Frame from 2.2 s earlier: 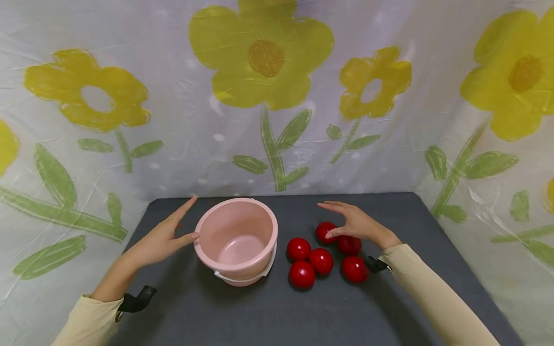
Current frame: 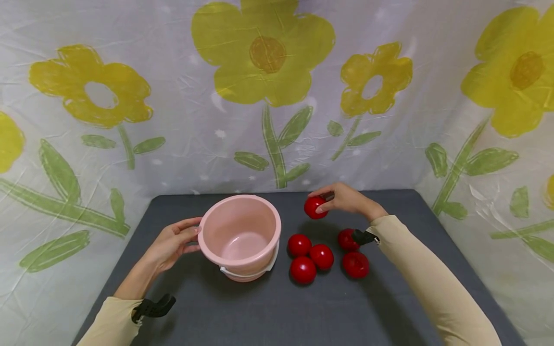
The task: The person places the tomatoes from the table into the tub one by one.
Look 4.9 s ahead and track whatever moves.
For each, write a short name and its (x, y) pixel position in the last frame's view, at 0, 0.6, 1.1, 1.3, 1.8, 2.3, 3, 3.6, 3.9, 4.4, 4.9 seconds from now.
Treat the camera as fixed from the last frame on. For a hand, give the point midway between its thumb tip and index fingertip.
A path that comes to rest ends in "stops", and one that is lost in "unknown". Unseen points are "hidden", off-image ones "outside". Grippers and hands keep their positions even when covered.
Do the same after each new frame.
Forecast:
red tomato: (316, 207) (283, 191) (249, 195) (242, 200) (230, 213) (228, 225) (238, 257) stops
right hand: (307, 204) (276, 185) (243, 188) (234, 193) (220, 205) (218, 218) (219, 213) (226, 206) (237, 200) (264, 198) (287, 219)

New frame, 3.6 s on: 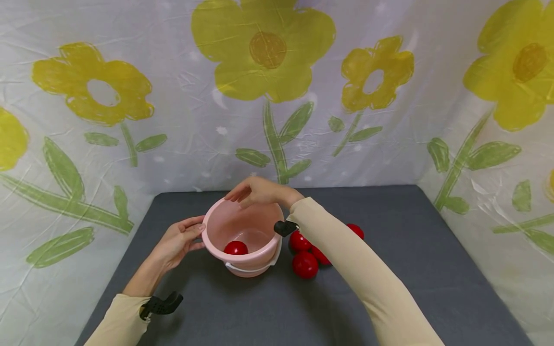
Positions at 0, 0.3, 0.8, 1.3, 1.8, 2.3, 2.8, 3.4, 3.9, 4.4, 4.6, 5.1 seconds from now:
red tomato: (299, 241) (299, 241) (299, 241) (299, 241) (299, 241) (300, 240) (300, 240) (303, 219) (302, 199) (288, 189) (277, 189) (253, 193)
right hand: (228, 202) (238, 197) (266, 194) (288, 215) (290, 232) (291, 237) (291, 235) (292, 214) (291, 194) (277, 184) (266, 183) (242, 187)

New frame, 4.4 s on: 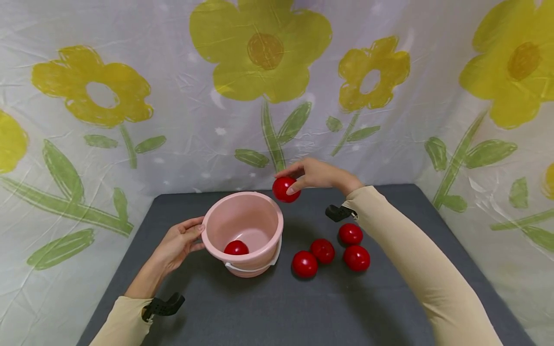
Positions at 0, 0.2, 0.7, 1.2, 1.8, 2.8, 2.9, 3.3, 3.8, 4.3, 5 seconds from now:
red tomato: (287, 188) (275, 188) (252, 193) (241, 202) (236, 214) (254, 235) stops
right hand: (275, 184) (264, 183) (241, 187) (230, 197) (224, 206) (229, 199) (232, 196) (260, 189) (312, 202) (334, 221) (339, 230)

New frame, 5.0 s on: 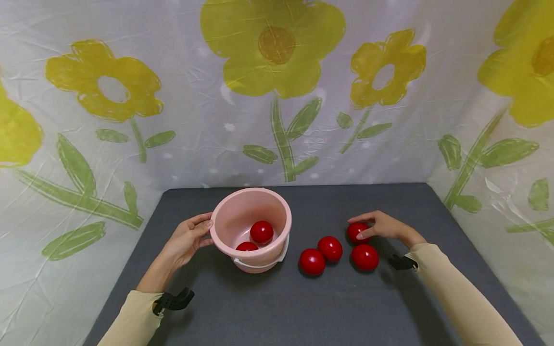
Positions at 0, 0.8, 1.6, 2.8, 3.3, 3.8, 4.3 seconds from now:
red tomato: (357, 233) (358, 232) (355, 227) (337, 199) (318, 189) (293, 182) (268, 188)
right hand: (347, 229) (348, 229) (345, 225) (325, 197) (307, 185) (281, 178) (256, 183)

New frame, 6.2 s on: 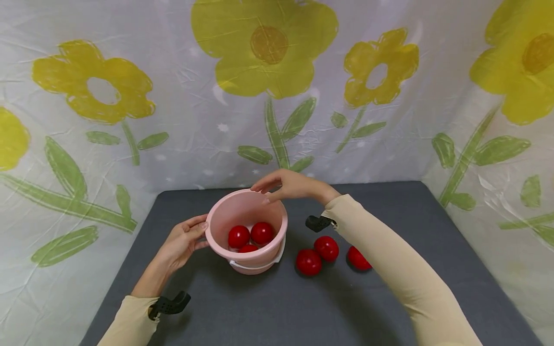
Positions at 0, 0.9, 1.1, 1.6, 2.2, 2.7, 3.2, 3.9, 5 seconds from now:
red tomato: (326, 249) (326, 249) (326, 249) (326, 248) (325, 248) (327, 240) (325, 225) (311, 204) (265, 195)
right hand: (254, 196) (306, 217) (311, 228) (316, 243) (318, 244) (319, 237) (315, 223) (302, 201) (256, 191)

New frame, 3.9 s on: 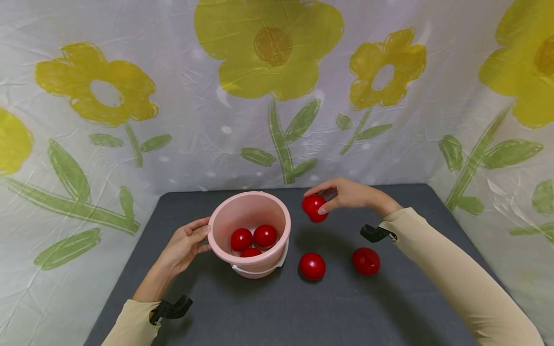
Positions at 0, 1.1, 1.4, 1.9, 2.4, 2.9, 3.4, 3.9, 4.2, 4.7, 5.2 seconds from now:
red tomato: (315, 208) (268, 198) (255, 206) (243, 215) (236, 220) (241, 249) stops
right hand: (306, 204) (260, 194) (247, 201) (233, 211) (225, 216) (223, 217) (235, 210) (279, 206) (299, 225) (304, 254) (305, 260)

